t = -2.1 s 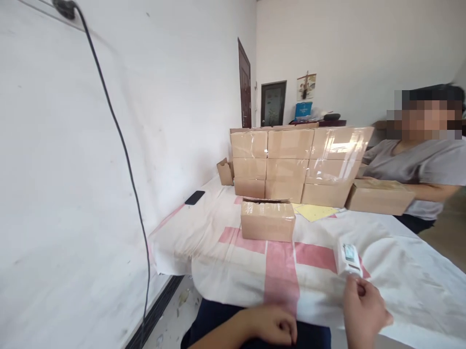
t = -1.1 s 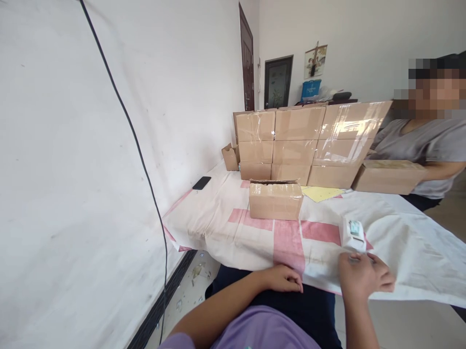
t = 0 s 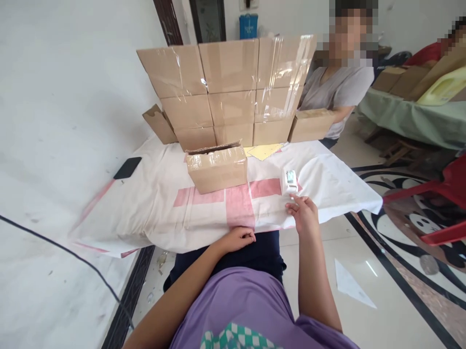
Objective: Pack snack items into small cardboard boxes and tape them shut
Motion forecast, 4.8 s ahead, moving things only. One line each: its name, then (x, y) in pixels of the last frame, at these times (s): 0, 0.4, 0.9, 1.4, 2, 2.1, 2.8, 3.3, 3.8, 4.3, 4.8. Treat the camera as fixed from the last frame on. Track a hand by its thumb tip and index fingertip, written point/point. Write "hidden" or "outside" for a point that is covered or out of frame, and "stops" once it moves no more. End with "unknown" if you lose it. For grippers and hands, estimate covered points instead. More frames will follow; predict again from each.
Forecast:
left hand: (254, 240)/(256, 243) (256, 242)/(259, 244) (256, 244)/(260, 244) (255, 243)/(260, 243) (255, 242)/(259, 242) (255, 242)/(259, 242) (254, 243)/(258, 243) (255, 244)/(259, 244) (257, 244)/(260, 244) (256, 246)/(260, 246) (251, 234)/(251, 228)
right hand: (291, 194)/(302, 201) (292, 189)/(304, 195) (290, 187)/(299, 190) (289, 190)/(297, 188) (291, 192)/(294, 186) (291, 193)/(295, 187) (291, 194)/(296, 186) (292, 190)/(294, 185) (291, 190)/(296, 183) (292, 197)/(297, 186) (284, 192)/(282, 185)

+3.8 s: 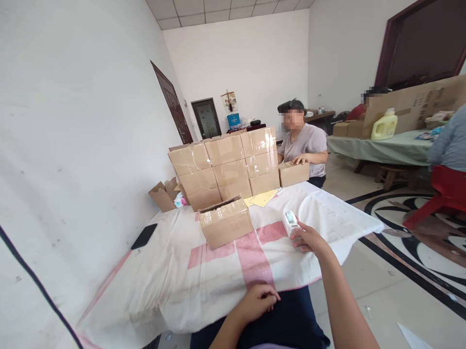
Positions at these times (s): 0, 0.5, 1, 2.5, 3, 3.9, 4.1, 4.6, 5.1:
small taped cardboard box: (226, 222) (226, 222) (226, 222) (224, 220) (223, 222) (224, 222) (223, 222) (242, 203) (302, 182)
left hand: (276, 301)/(281, 302) (276, 304)/(281, 304) (265, 284)/(265, 280) (203, 212)/(200, 216) (208, 215)/(205, 217) (210, 214)/(210, 213) (210, 212)/(211, 213) (225, 193)/(223, 188) (262, 213)/(264, 213)
right hand: (293, 230)/(296, 222) (296, 237)/(298, 226) (283, 232)/(283, 227) (223, 209)/(224, 207) (224, 208)/(225, 208) (232, 209)/(231, 197) (239, 219)/(236, 196) (257, 207)/(258, 186) (300, 183)/(314, 178)

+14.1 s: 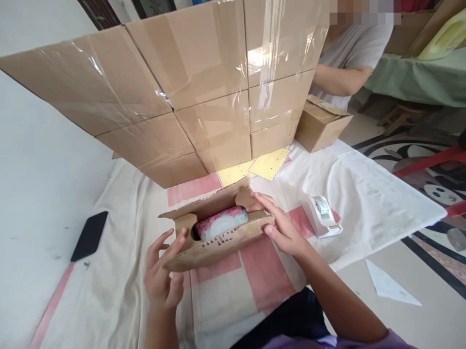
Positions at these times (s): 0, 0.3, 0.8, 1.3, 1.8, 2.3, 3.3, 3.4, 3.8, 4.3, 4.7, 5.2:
small cardboard box with printed flaps: (215, 230) (217, 218) (221, 222) (223, 225) (225, 228) (232, 234) (214, 236) stops
left hand: (179, 271)/(179, 236) (189, 243)/(168, 216) (196, 249)/(194, 219) (215, 254)/(215, 224) (218, 243)/(214, 222) (222, 241)/(208, 211) (331, 239)/(329, 205) (331, 240)/(329, 205) (333, 239)/(328, 203) (318, 228)/(312, 197) (322, 228)/(305, 193) (321, 225)/(305, 193)
right hand: (264, 228)/(257, 194) (258, 216)/(264, 182) (258, 216)/(263, 182) (260, 215)/(250, 209) (332, 224)/(335, 207) (346, 230)/(338, 218) (339, 220)/(338, 216) (337, 220)/(338, 217) (332, 222)/(342, 221) (315, 218)/(328, 214) (307, 220)/(328, 217) (312, 221)/(337, 222)

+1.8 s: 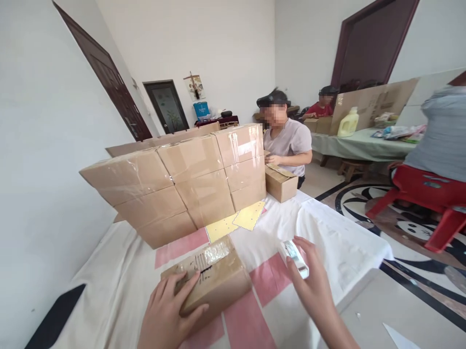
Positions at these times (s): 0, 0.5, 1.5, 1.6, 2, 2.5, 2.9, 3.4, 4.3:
small cardboard box with printed flaps: (208, 281) (213, 285) (196, 289) stops
white tape dispenser: (293, 259) (291, 257) (301, 263) (301, 261) (303, 261) (292, 257) (293, 256) (294, 256) (296, 259)
left hand: (200, 300)/(197, 274) (202, 293)/(192, 262) (305, 283)/(294, 247) (306, 284)/(294, 247) (306, 282)/(293, 245) (292, 271)/(279, 240) (295, 271)/(275, 237) (294, 269)/(275, 238) (298, 268)/(275, 239)
right hand: (287, 260)/(288, 245) (306, 267)/(303, 258) (302, 259)/(304, 256) (301, 259)/(304, 258) (299, 262)/(305, 260) (283, 259)/(291, 254) (275, 261)/(291, 257) (278, 262)/(297, 260) (281, 272)/(303, 273)

